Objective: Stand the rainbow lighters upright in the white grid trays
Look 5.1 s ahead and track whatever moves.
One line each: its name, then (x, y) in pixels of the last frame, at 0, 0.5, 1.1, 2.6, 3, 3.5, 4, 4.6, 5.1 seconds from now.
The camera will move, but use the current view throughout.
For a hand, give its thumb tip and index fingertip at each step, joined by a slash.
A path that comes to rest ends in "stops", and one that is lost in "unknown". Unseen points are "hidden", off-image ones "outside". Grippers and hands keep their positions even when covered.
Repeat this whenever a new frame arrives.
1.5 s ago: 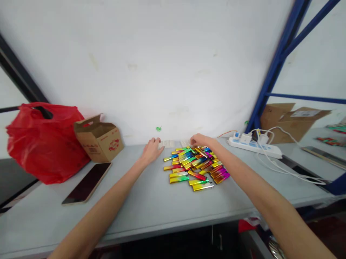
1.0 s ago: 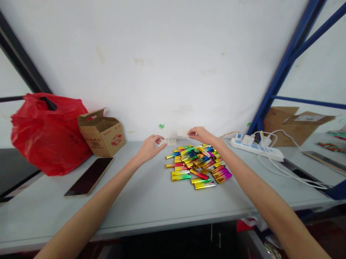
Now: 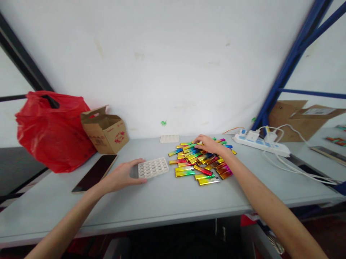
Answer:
white grid tray: (153, 168) (169, 163) (175, 163) (170, 166) stops
green and gold lighter: (198, 144) (199, 133) (186, 143) (163, 154) stops
left hand: (146, 180)/(145, 162) (163, 174)/(163, 158) (170, 173)/(169, 158) (166, 174)/(164, 161) (165, 174)/(163, 160) (165, 175)/(164, 160) (165, 175)/(164, 160) (168, 175)/(164, 161) (168, 174)/(164, 161)
right hand: (195, 146)/(193, 145) (201, 128)/(199, 127) (182, 138)/(183, 147) (164, 158)/(167, 157) (186, 145)/(184, 145) (183, 147)/(186, 149) (184, 142)/(183, 142) (181, 136)/(182, 139) (174, 142)/(183, 152)

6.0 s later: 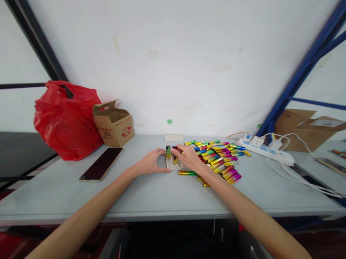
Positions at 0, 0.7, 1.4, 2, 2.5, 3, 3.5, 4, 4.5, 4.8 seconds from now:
green and gold lighter: (188, 173) (188, 173) (186, 147) (189, 146) (188, 148) (177, 156) (169, 158) stops
right hand: (170, 150)/(177, 157) (176, 159)/(180, 159) (187, 149)/(188, 148) (182, 141)/(186, 149) (182, 144)/(187, 152) (173, 150)/(179, 157) (167, 157)/(171, 155) (205, 144)/(199, 141) (201, 146)/(199, 144) (200, 147)/(198, 146)

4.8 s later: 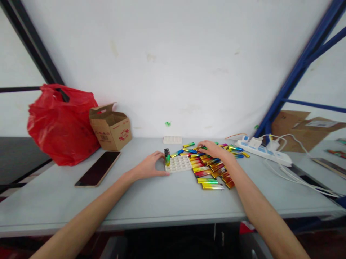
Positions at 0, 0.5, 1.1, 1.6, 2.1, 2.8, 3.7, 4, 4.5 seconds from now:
silver and gold lighter: (199, 149) (198, 146) (191, 147) (184, 152) (175, 161) (169, 164) stops
blue and gold lighter: hidden hidden hidden hidden hidden hidden (236, 149) (230, 140) (188, 141)
right hand: (199, 150)/(196, 149) (197, 147)/(196, 148) (189, 138)/(188, 144) (178, 150)/(186, 158) (169, 155)/(178, 163) (167, 164)/(170, 164) (237, 150)/(232, 147) (227, 140)/(225, 138) (187, 140)/(188, 137)

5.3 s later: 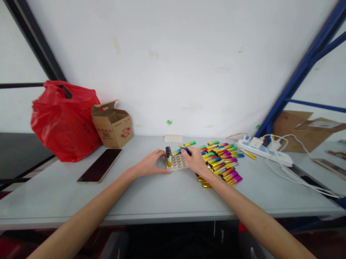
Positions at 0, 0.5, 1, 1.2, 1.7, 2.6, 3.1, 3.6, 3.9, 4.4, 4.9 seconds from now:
white grid tray: (178, 163) (178, 163) (178, 163) (178, 163) (178, 163) (178, 163) (176, 155) (176, 159) (177, 164) stops
blue and gold lighter: (188, 151) (177, 160) (170, 163) (169, 164) stops
magenta and gold lighter: hidden hidden hidden hidden hidden (216, 147) (191, 143) (187, 147) (188, 147) (184, 149) (174, 154)
right hand: (179, 148)/(187, 157) (172, 155)/(180, 162) (166, 164)/(170, 164) (166, 163)/(170, 160) (184, 165)/(186, 167) (215, 147)/(214, 148) (188, 134)/(191, 147) (185, 138)/(186, 151) (185, 138)/(188, 152) (182, 141)/(179, 148) (174, 153)/(174, 150)

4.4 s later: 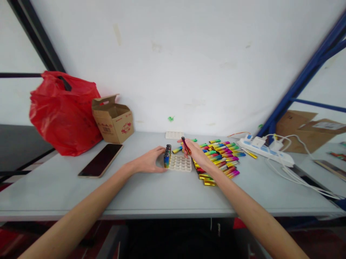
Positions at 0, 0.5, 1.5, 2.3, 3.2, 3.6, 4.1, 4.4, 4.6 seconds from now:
magenta and gold lighter: (186, 146) (175, 151) stops
blue and gold lighter: hidden hidden hidden (218, 155) (195, 145) (193, 147) (180, 152) (178, 153) (176, 153)
left hand: (167, 170)/(170, 154) (167, 170)/(171, 154) (167, 170)/(171, 154) (173, 171)/(169, 155) stops
right hand: (184, 138)/(181, 146) (176, 150)/(175, 147) (216, 155)/(210, 153) (216, 156)/(215, 156) (189, 139)/(193, 151) (186, 143)/(190, 152) (177, 147)/(185, 154) (174, 151)/(179, 155) (173, 154)/(177, 154)

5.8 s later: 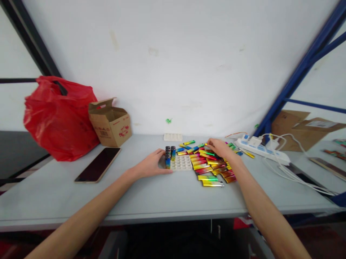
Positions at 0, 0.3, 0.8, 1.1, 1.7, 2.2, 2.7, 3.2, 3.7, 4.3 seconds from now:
silver and gold lighter: (209, 145) (208, 138) (193, 142) (192, 146) (192, 149) (182, 157) (173, 157) stops
green and gold lighter: (188, 143) (188, 143) (188, 143) (188, 143) (188, 143) (188, 143) (188, 143) (188, 143) (190, 143) (195, 143)
right hand: (207, 145)/(207, 146) (207, 133)/(208, 128) (194, 145)/(192, 140) (191, 147)/(191, 143) (187, 146)/(196, 154) (177, 151)/(186, 158) (169, 160)/(175, 159) (195, 147)/(191, 143) (194, 145)/(191, 145) (195, 137)/(196, 140)

